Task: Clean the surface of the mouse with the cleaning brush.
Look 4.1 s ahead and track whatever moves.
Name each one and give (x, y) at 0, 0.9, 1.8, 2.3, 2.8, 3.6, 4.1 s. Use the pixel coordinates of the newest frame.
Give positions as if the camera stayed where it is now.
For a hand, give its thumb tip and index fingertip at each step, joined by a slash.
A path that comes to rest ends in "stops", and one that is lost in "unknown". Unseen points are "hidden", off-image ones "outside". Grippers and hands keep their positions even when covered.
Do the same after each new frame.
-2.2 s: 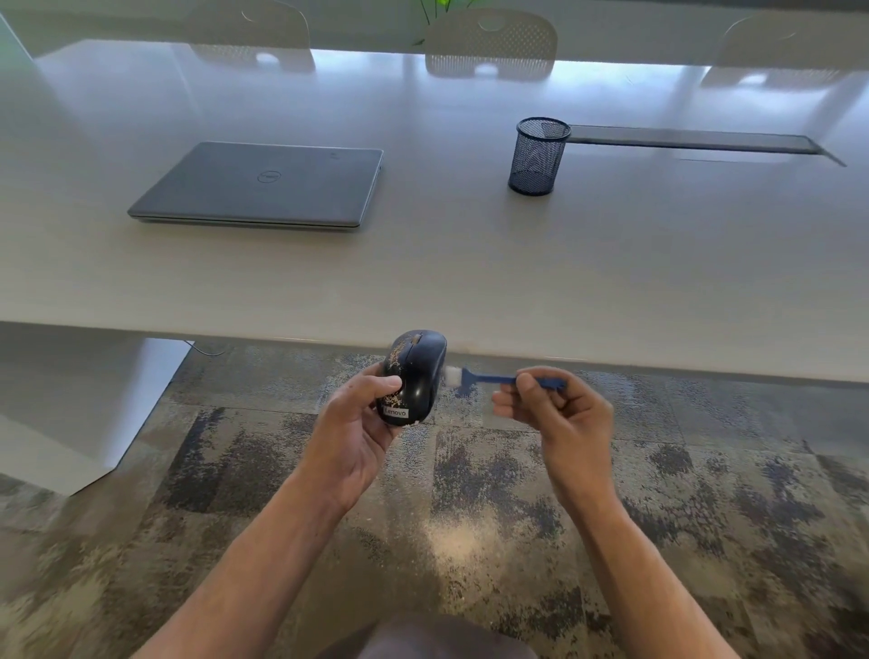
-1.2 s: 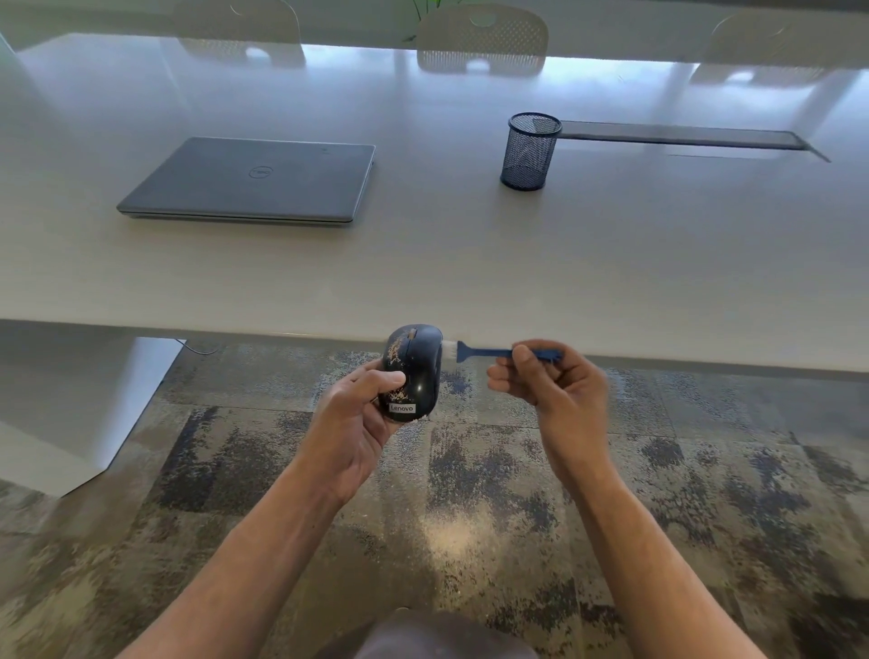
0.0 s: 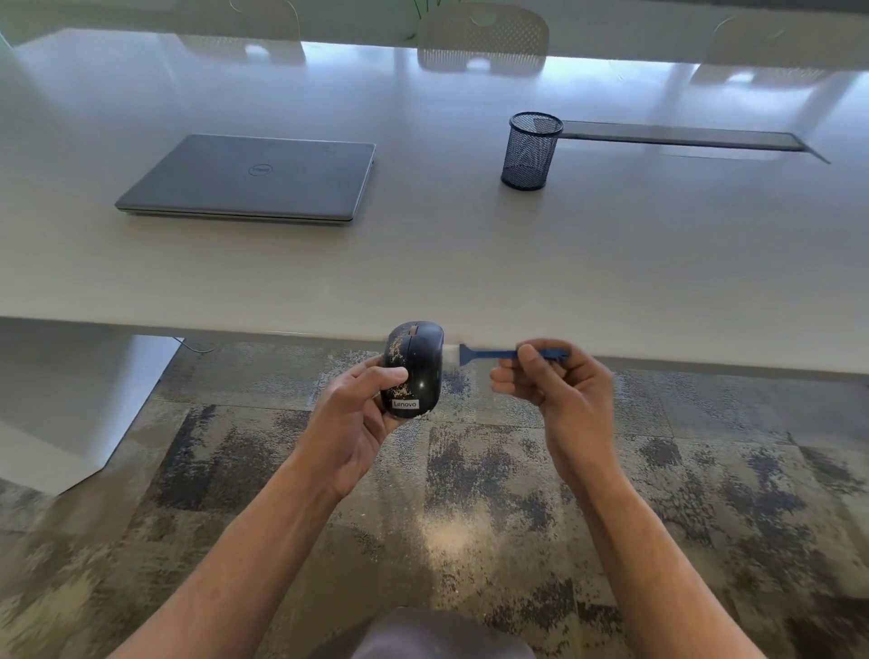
black computer mouse: (413, 370) (409, 373) (422, 379) (417, 379) (413, 382) (409, 370) (401, 356)
small blue cleaning brush: (506, 355) (522, 352) (519, 345) (526, 371) (504, 391) (491, 423) (478, 427)
left hand: (402, 376)/(413, 358) (399, 378)/(412, 362) (410, 387)/(423, 366) (405, 389)/(419, 368) (401, 390)/(417, 369) (402, 380)/(403, 361) (401, 365)/(394, 350)
right hand: (528, 357)/(517, 352) (545, 354)/(535, 346) (529, 355)/(525, 345) (545, 378)/(536, 366) (519, 401)/(511, 387) (506, 435)/(501, 419) (487, 438)/(479, 419)

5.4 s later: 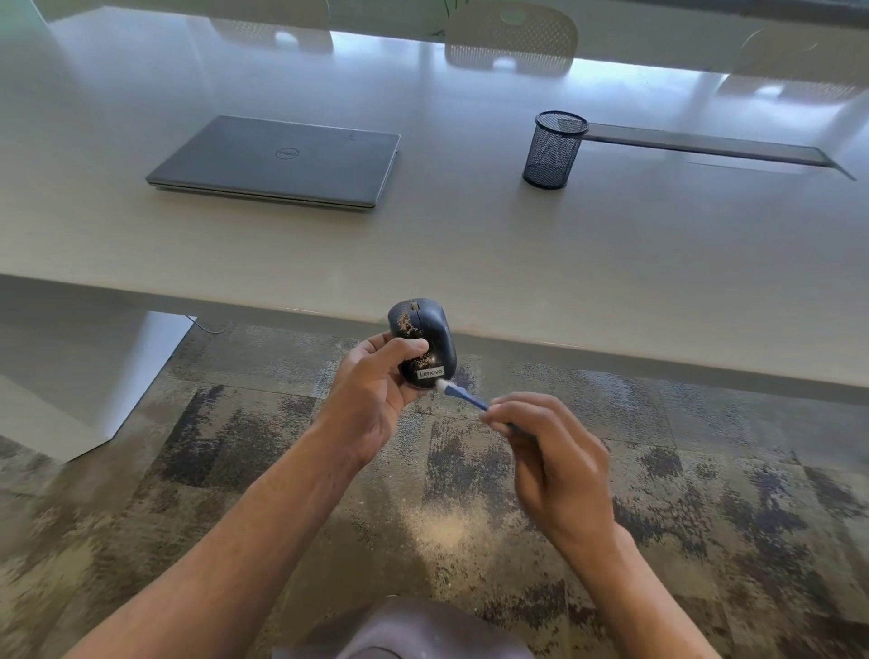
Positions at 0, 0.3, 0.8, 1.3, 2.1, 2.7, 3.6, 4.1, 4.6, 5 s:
black computer mouse: (422, 341) (419, 342) (417, 347) (415, 349) (429, 350) (436, 349) (438, 356) (444, 363) (448, 376) (437, 372)
small blue cleaning brush: (475, 401) (458, 398) (459, 401) (480, 397) (491, 398) (469, 412) (500, 399) (534, 375) (550, 341) (536, 389)
left hand: (425, 347)/(415, 337) (420, 348)/(413, 335) (415, 352)/(412, 337) (413, 353)/(410, 339) (429, 354)/(424, 339) (434, 354)/(431, 340) (437, 362)/(435, 347) (439, 376)/(437, 351) (441, 390)/(442, 362) (440, 382)/(428, 359)
right hand: (499, 418)/(491, 410) (492, 409)/(477, 411) (504, 411)/(484, 410) (518, 409)/(503, 406) (535, 413)/(514, 406) (501, 424)/(489, 422) (531, 404)/(529, 391) (545, 372)/(546, 362) (561, 341)/(561, 334) (544, 392)/(544, 382)

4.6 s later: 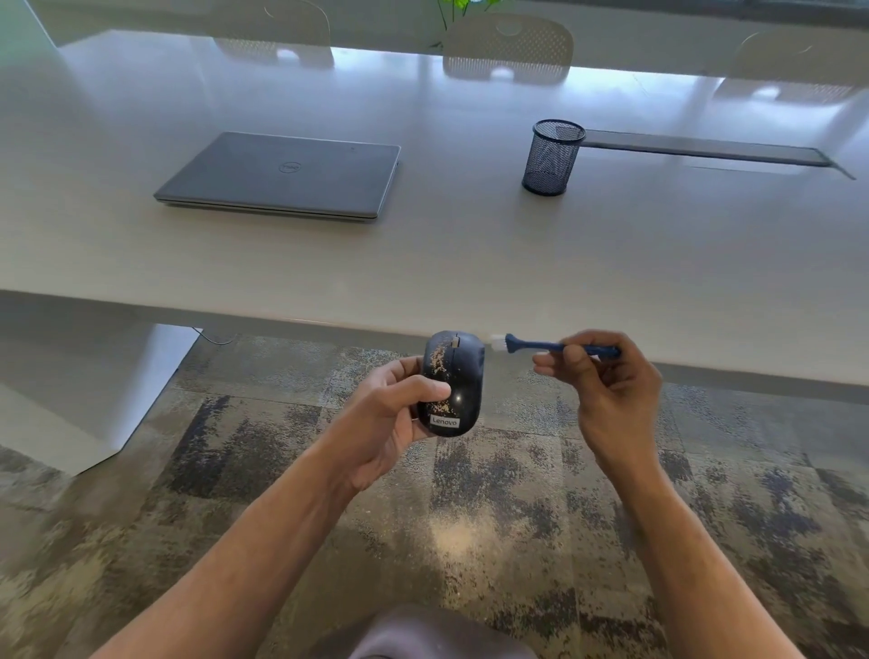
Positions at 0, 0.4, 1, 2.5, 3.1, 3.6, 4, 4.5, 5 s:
black computer mouse: (452, 383) (442, 379) (446, 375) (447, 394) (443, 404) (438, 403) (431, 406) stops
small blue cleaning brush: (553, 347) (539, 394) (444, 431) (519, 370) (466, 362) (451, 341) (436, 332) (427, 332) (463, 320)
left hand: (446, 397)/(446, 369) (444, 388)/(432, 366) (449, 384)/(440, 364) (411, 362)/(432, 350) (411, 362)/(446, 368) (407, 361)/(441, 364) (401, 364)/(434, 364) stops
right hand: (563, 347)/(563, 340) (547, 397)/(547, 387) (482, 451)/(466, 450) (526, 369)/(524, 363) (476, 342)/(473, 350) (456, 320)/(455, 328) (440, 309)/(440, 318) (430, 305)/(427, 303) (471, 294)/(466, 287)

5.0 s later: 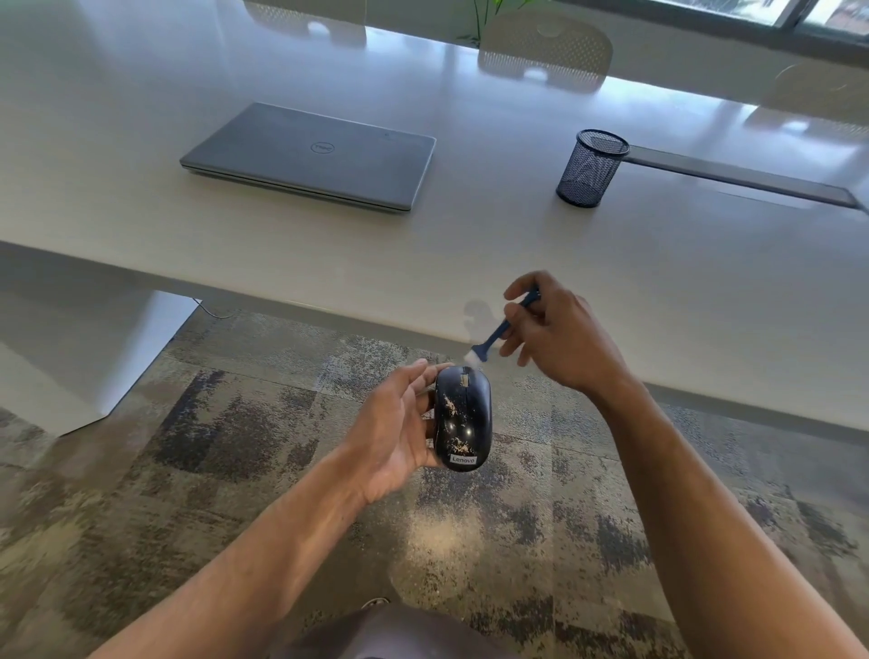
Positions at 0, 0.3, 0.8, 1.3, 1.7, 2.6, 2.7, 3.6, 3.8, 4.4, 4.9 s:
black computer mouse: (463, 417) (468, 417) (468, 415) (471, 413) (473, 407) (470, 391) (472, 392) (487, 417) stops
small blue cleaning brush: (501, 329) (520, 336) (528, 328) (528, 339) (482, 345) (488, 370) (495, 364) (517, 409) (504, 448) (498, 466) (506, 471)
left hand: (431, 364)/(466, 372) (433, 372)/(469, 370) (430, 373)/(469, 370) (435, 370)/(473, 371) (440, 363)/(475, 368) (438, 350)/(476, 357) (438, 350)/(476, 356) (454, 374)/(492, 382) stops
right hand: (512, 303)/(508, 296) (531, 312)/(527, 305) (538, 309)/(533, 302) (540, 318)/(537, 311) (496, 337)/(491, 331) (515, 369)/(506, 362) (519, 365)/(513, 360) (547, 432)/(539, 417) (529, 468)/(518, 460) (526, 495)/(516, 489) (526, 508)/(518, 500)

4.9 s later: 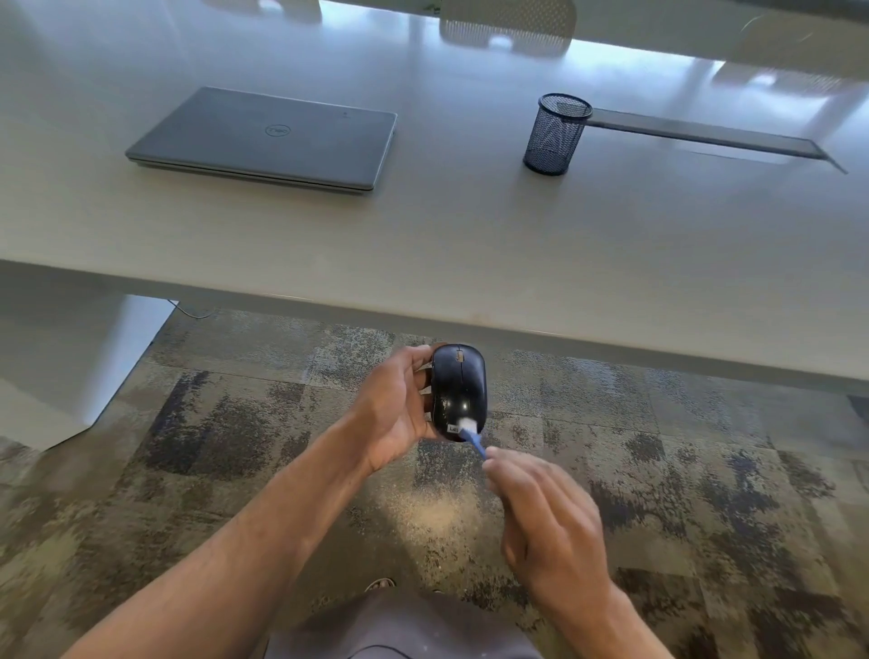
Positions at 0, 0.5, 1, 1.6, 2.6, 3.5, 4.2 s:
small blue cleaning brush: (477, 443) (482, 413) (442, 426) (458, 438) (466, 418) (463, 427) (459, 454)
left hand: (428, 352)/(464, 358) (428, 353)/(466, 360) (423, 354)/(462, 361) (425, 354)/(462, 360) (432, 360)/(466, 368) (443, 371)/(467, 360) (444, 372)/(469, 357)
right hand: (498, 478)/(489, 470) (504, 451)/(493, 445) (474, 443)/(454, 448) (498, 455)/(479, 460) (499, 435)/(483, 437) (500, 449)/(483, 449) (496, 470)/(474, 469)

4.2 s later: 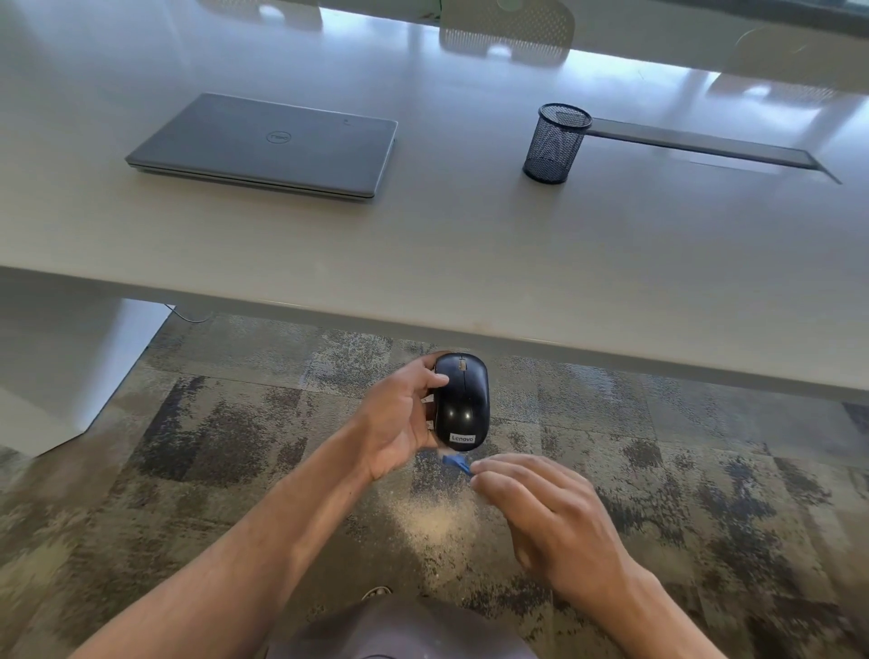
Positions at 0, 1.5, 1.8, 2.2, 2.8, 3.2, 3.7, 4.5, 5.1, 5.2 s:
black computer mouse: (460, 401) (469, 437) (469, 437) (467, 434) (467, 429) (467, 428) (466, 426) (465, 423) stops
small blue cleaning brush: (462, 465) (492, 352) (482, 349) (497, 342) (531, 343) (534, 344) (514, 343) (540, 354) (523, 349) (515, 350)
left hand: (446, 381)/(470, 365) (463, 431)/(473, 395) (463, 431)/(473, 399) (459, 429)/(468, 397) (459, 424)/(468, 393) (458, 423)/(467, 392) (457, 421)/(468, 390) (454, 417)/(466, 387) (461, 416)/(469, 382) (460, 417)/(467, 380)
right hand: (499, 481)/(477, 480) (497, 329)/(495, 341) (487, 328)/(481, 334) (504, 321)/(501, 330) (548, 324)/(540, 333) (553, 323)/(544, 332) (532, 326)/(523, 335) (563, 339)/(551, 345) (544, 349)/(536, 347) (536, 351)/(529, 349)

